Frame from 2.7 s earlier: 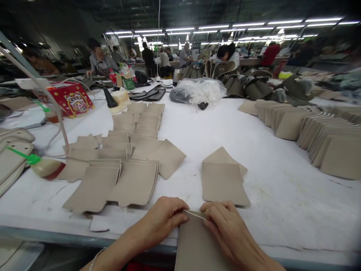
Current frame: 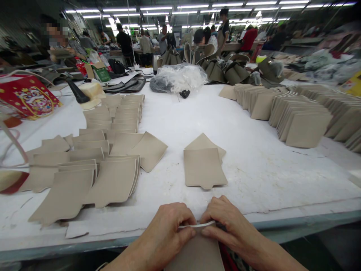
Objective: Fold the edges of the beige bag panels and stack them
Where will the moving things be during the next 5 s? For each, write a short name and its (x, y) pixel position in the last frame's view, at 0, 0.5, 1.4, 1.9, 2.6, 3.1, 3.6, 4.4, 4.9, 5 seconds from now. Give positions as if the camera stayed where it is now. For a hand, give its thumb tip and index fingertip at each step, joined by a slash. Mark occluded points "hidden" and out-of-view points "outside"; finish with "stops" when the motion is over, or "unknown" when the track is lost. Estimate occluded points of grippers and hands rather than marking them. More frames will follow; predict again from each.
beige bag panel: (197, 252) (199, 254) (195, 257) (192, 257) (203, 257) (200, 235) (196, 211) (195, 227) (194, 234) (192, 236)
left hand: (190, 233)/(195, 235) (187, 236)/(195, 243) (185, 241)/(193, 239) (186, 226)/(188, 236) (190, 236)/(197, 242) unknown
right hand: (201, 229)/(206, 231) (202, 228)/(209, 237) (202, 232)/(210, 241) (201, 230)/(210, 239) (205, 231)/(203, 231) (217, 189)/(217, 181) (204, 211)/(198, 209) (203, 236)/(194, 225) (195, 236)/(197, 238) (197, 236)/(198, 237)

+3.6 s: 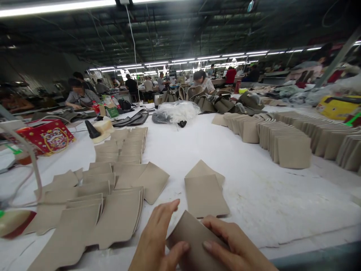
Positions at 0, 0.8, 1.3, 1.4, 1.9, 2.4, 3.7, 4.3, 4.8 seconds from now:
beige bag panel: (197, 245) (198, 265) outside outside outside outside outside outside outside
left hand: (186, 245)/(187, 225) (195, 261)/(185, 266) (194, 265)/(189, 263) (194, 262)/(187, 268) (193, 256)/(188, 266) (191, 252)/(186, 262) (187, 269)/(190, 269) outside outside
right hand: (203, 244)/(200, 244) outside/(198, 263) outside outside outside (194, 264)/outside (211, 261)/(216, 270) outside outside

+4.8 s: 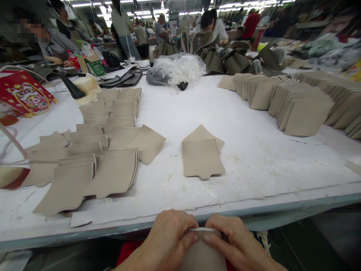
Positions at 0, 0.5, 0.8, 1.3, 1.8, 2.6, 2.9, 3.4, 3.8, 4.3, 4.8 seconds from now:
beige bag panel: (202, 254) (203, 258) (202, 261) (201, 257) (201, 261) (203, 268) (198, 265) (199, 267) (199, 268) (197, 255) (190, 260)
left hand: (195, 236)/(197, 247) (196, 235)/(195, 253) (200, 237)/(193, 257) (190, 244)/(198, 242) (196, 239)/(194, 250) (196, 250)/(202, 250) (187, 249)/(196, 252) (191, 248)/(196, 250) (191, 250)/(194, 250) (181, 238)/(182, 240) (184, 237)/(178, 247)
right hand: (203, 230)/(216, 248) (203, 235)/(207, 246) (203, 234)/(209, 250) (207, 242)/(204, 242) (204, 238)/(205, 251) (204, 242)/(214, 260) (207, 259)/(204, 253) (200, 238)/(213, 259) (207, 242)/(213, 257) (209, 235)/(215, 252) (188, 237)/(198, 251)

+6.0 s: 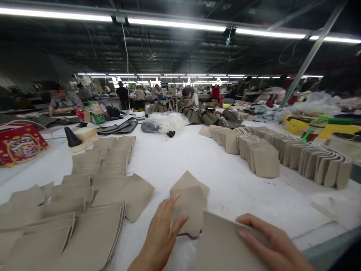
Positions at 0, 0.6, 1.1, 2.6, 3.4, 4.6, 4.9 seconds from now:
beige bag panel: (189, 211) (187, 222) outside outside outside outside outside
left hand: (184, 218)/(182, 202) (173, 211)/(168, 210) outside outside outside outside outside

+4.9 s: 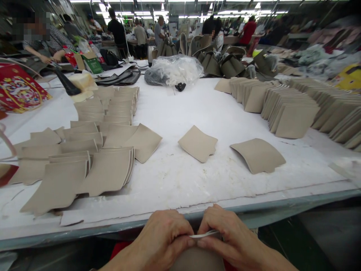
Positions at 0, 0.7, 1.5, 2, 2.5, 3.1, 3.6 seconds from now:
beige bag panel: (197, 257) (195, 253) hidden hidden hidden (258, 152) (258, 152)
beige bag panel: (198, 144) (198, 144) (198, 144) (198, 144) (199, 150) (176, 197) (177, 212)
left hand: (192, 240)/(193, 253) (182, 241)/(185, 246) (181, 233)/(172, 245) (202, 155)/(198, 152) (191, 144)/(187, 145) (162, 182)/(162, 186) (165, 190)/(163, 193)
right hand: (201, 237)/(205, 243) (211, 234)/(215, 246) (188, 239)/(206, 247) unknown

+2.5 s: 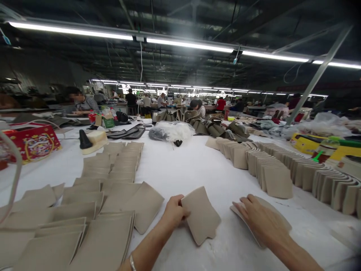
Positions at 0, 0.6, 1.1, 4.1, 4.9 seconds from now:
beige bag panel: (201, 215) outside outside outside outside
left hand: (193, 209)/(189, 210) (169, 267)/outside outside outside outside

